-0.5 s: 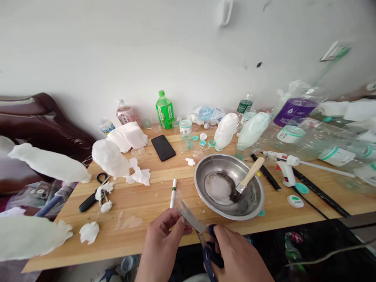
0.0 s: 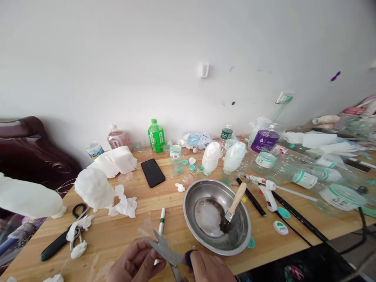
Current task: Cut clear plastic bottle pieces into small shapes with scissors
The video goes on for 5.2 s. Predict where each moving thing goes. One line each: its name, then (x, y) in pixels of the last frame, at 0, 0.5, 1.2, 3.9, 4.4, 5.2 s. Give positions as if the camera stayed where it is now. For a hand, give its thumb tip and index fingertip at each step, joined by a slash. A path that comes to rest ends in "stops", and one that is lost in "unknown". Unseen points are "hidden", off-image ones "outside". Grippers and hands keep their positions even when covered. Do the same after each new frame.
blue-handled scissors: (182, 272) (172, 265) (181, 269) (180, 269) (181, 268) (184, 264)
clear plastic piece: (157, 239) (147, 236) (150, 237) (158, 246) (157, 238) (161, 234)

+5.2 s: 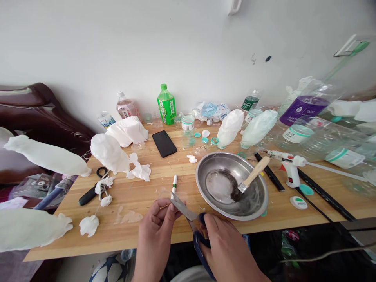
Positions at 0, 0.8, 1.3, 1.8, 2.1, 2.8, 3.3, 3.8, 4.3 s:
blue-handled scissors: (193, 220) (193, 219) (195, 223) (218, 246) (204, 240) (204, 200) (184, 229) (188, 228) (193, 230)
clear plastic piece: (173, 197) (173, 196) (174, 200) (158, 240) (178, 269) (152, 198) (154, 202) (155, 202) (165, 202)
left hand: (176, 202)/(178, 205) (176, 201)/(177, 204) (172, 204)/(175, 207) (156, 247)/(155, 250) (170, 267)/(176, 266) (161, 210)/(160, 207) (161, 208)/(158, 205) (168, 210)/(162, 208) (177, 213)/(174, 209)
right hand: (208, 233)/(203, 232) (209, 234)/(201, 231) (213, 242)/(201, 227) (227, 265)/(215, 237) (192, 252)/(187, 245) (182, 216)/(185, 211) (184, 259)/(183, 244) (192, 253)/(188, 245) (195, 253)/(191, 242)

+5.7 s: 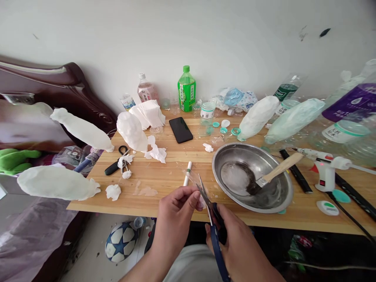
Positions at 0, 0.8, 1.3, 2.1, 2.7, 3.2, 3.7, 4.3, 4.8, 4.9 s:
clear plastic piece: (193, 186) (184, 177) (184, 180) (180, 181) (187, 180) (181, 180) (184, 182) (186, 181) stops
left hand: (202, 190)/(204, 199) (192, 185)/(191, 183) (197, 189)/(193, 189) (200, 191)/(196, 191) (202, 192)/(202, 197) (199, 191)/(195, 189) (203, 193)/(197, 193) stops
right hand: (212, 231)/(210, 222) (210, 232)/(211, 224) (211, 234)/(210, 223) (212, 229)/(210, 225) (216, 236)/(212, 223) (214, 237)/(211, 223) (216, 234)/(214, 224) (217, 233)/(217, 226) stops

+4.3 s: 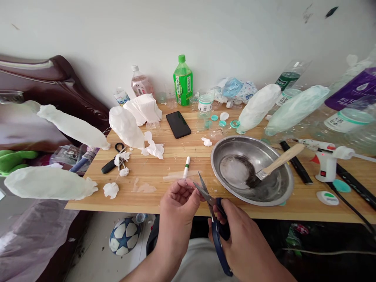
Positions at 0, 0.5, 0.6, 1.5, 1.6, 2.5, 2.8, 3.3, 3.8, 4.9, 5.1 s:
clear plastic piece: (183, 177) (183, 176) (183, 175) (187, 183) (187, 184) (187, 183) (192, 184) (196, 187) (196, 184) (205, 180) (204, 181)
left hand: (202, 188)/(197, 188) (202, 187)/(198, 186) (202, 187)/(197, 187) (198, 189)/(196, 193) (198, 189)/(196, 193) (200, 190)/(203, 199) (199, 189)/(202, 200) (198, 192)/(203, 204) (206, 192)/(206, 203) (209, 191)/(207, 200) (208, 192)/(204, 202)
right hand: (217, 227)/(216, 220) (219, 227)/(216, 219) (219, 227)/(216, 219) (216, 228)/(215, 222) (217, 226)/(216, 223) (219, 225)/(219, 223) (220, 227)/(219, 222) (221, 224)/(222, 222) (220, 224)/(220, 220) (218, 221)/(216, 210) (220, 221)/(218, 214)

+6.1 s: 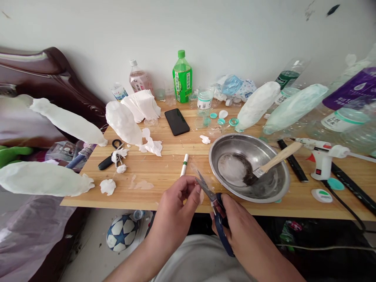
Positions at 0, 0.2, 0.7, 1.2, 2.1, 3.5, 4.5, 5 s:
blue-handled scissors: (214, 202) (215, 203) (215, 203) (214, 211) (215, 215) (213, 199) hidden hidden
clear plastic piece: (199, 179) (198, 179) (196, 174) (194, 174) (195, 178) (203, 183) (193, 171) (187, 176)
left hand: (200, 185)/(203, 191) (200, 185)/(203, 193) (196, 185)/(200, 186) (192, 180)/(195, 178) (195, 182)/(191, 178) (204, 183)/(195, 183) (200, 175)/(190, 174) unknown
right hand: (219, 219)/(214, 214) (220, 219)/(215, 213) (218, 220)/(216, 215) (214, 223)/(214, 223) (207, 226)/(205, 226) (220, 219)/(221, 215) unknown

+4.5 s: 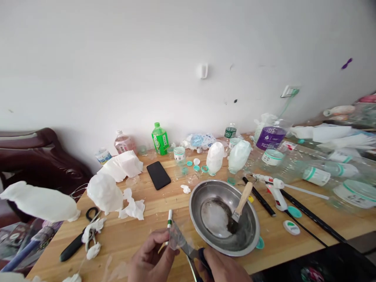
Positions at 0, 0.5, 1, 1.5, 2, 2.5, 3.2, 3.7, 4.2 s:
blue-handled scissors: hidden hidden hidden (194, 267) (197, 270) (198, 269) (200, 271) (202, 278) (201, 281)
clear plastic piece: (176, 237) (171, 245) (165, 254) (167, 258) (169, 267) (164, 266) (166, 258) (168, 263) (161, 266)

